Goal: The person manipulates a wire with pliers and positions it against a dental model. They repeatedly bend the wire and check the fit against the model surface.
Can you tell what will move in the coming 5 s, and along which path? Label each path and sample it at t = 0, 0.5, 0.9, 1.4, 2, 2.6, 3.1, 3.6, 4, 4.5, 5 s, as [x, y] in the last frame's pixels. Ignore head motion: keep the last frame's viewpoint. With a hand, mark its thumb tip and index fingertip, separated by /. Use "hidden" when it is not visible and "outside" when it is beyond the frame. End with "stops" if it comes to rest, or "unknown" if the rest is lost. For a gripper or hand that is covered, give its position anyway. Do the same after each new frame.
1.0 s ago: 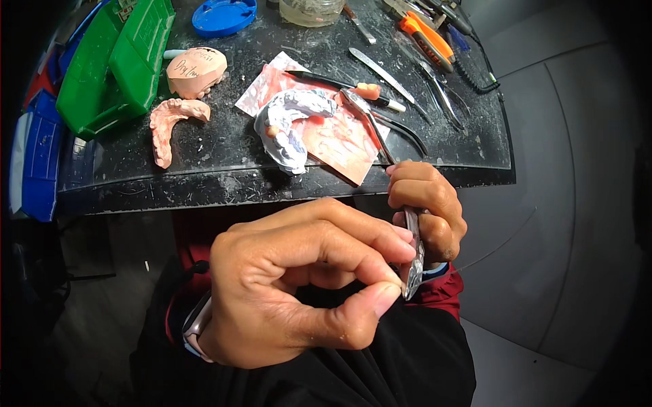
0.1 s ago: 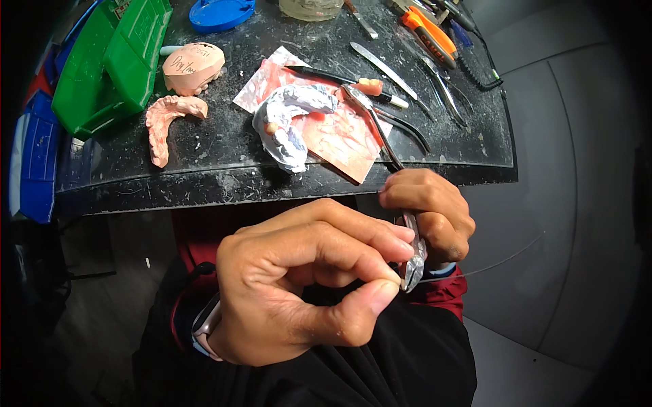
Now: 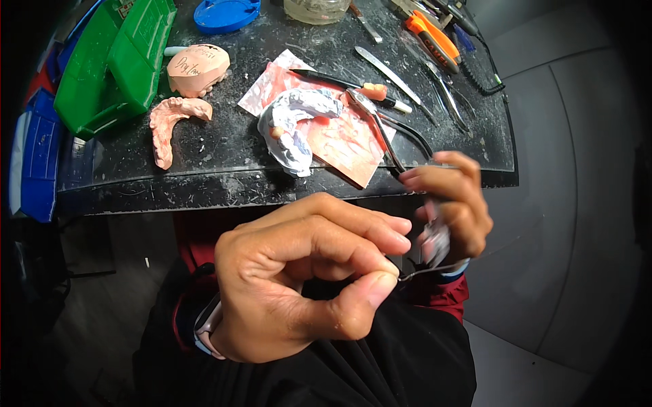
thin metal wire: [469, 261] [450, 173] [459, 188] [494, 235] [482, 225] [411, 195] [360, 155] [363, 122] [367, 133] [372, 133] [371, 127]
slim steel pliers: [433, 226] [439, 106] stops
steel pliers with curved handles: [377, 117] [377, 117] [412, 114] [402, 234] [410, 255] [412, 210] [421, 94] stops
white and blue dental model: [286, 121] [286, 121] [286, 121] [286, 121] [286, 121] [286, 121] [286, 121] [295, 113] [312, 96] [314, 95] [314, 107]
left hand: [386, 281]/[365, 279] [356, 228]/[344, 215] [351, 239]/[344, 227] [389, 280]/[358, 271] [382, 278]/[356, 266] [345, 231]/[331, 231] [308, 179]/[309, 178] [309, 207]/[294, 94] [305, 163]/[313, 112] [299, 159]/[313, 118] [308, 173]/[320, 129]
right hand: [417, 219]/[435, 209] [411, 156]/[433, 147] [411, 151]/[420, 144] [383, 265]/[393, 218] [394, 271]/[401, 230] [396, 219]/[408, 194] [401, 155]/[411, 124] [380, 131]/[378, 104] [369, 138]/[374, 113] [379, 133]/[380, 116] [378, 140]/[369, 106]

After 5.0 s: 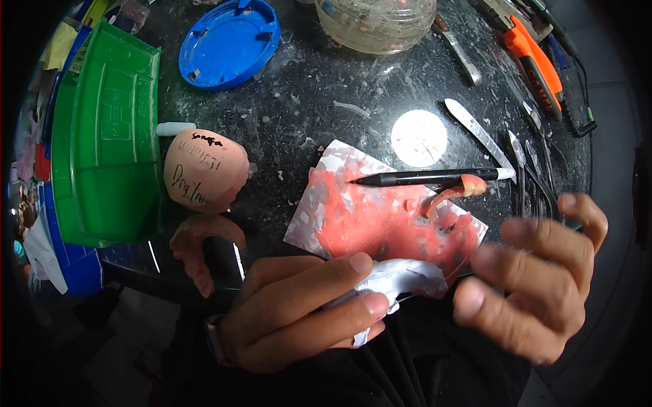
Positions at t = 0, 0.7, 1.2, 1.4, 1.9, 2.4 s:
thin metal wire: [453, 275] [414, 300] [444, 255] [452, 302] [422, 406] [338, 406]
white and blue dental model: [382, 280] [375, 290] [351, 279] [342, 257] [335, 256] [335, 256]
left hand: [370, 309]/[387, 309] [366, 304]/[371, 317] [370, 326]/[344, 270] [364, 306]/[331, 237] [387, 402]/outside [343, 396]/[315, 406]
right hand: [456, 299]/[458, 285] [415, 310]/[439, 287] [458, 250]/[467, 240] [482, 264]/[488, 256] [449, 372]/[445, 367] [519, 225]/[540, 218]

